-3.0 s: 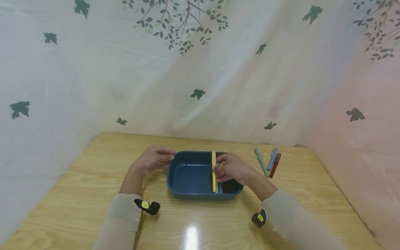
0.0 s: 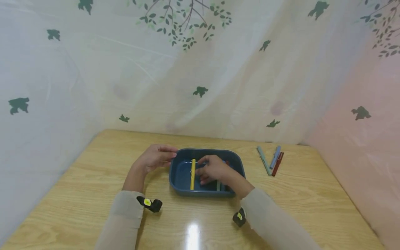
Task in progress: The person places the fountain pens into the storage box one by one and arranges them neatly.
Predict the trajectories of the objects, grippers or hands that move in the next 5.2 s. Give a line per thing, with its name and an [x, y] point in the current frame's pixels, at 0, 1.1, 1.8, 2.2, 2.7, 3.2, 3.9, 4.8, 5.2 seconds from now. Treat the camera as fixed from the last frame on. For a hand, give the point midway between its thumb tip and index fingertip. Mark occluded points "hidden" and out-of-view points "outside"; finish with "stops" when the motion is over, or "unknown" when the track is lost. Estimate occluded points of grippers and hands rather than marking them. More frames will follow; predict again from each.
dark red fountain pen: [278, 164] [278, 164] [278, 163] [279, 164] [281, 165] [283, 165] [272, 154] [221, 159] [209, 167]
right hand: [197, 168] [265, 146] [283, 156] [281, 156] [281, 157] [282, 159] [270, 146] [220, 149] [209, 156]

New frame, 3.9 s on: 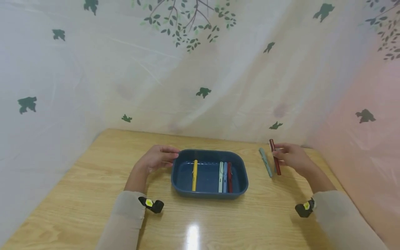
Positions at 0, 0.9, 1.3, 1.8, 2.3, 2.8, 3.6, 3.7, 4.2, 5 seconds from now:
dark red fountain pen: [275, 157] [223, 161] [211, 169] [205, 174] [200, 175] stops
right hand: [273, 148] [222, 151] [211, 157] [204, 164] [203, 166] [206, 163] [258, 148] [264, 148] [278, 154] [283, 155]

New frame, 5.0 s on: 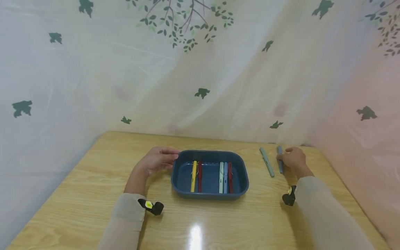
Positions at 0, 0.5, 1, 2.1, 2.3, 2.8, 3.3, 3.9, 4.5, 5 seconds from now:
light blue fountain pen: [280, 160] [281, 154] [258, 149] [217, 172] [216, 173] [215, 177] [211, 177] stops
right hand: [283, 154] [281, 146] [257, 140] [218, 160] [217, 162] [216, 166] [215, 168] [230, 157] [265, 150] [265, 154]

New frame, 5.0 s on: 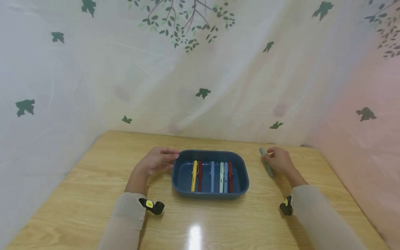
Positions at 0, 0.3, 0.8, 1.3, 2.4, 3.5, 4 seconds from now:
sage green fountain pen: [267, 162] [267, 161] [268, 162] [262, 156] [210, 171] [210, 175] [211, 176]
right hand: [265, 154] [264, 154] [264, 154] [258, 147] [211, 160] [210, 163] [212, 166]

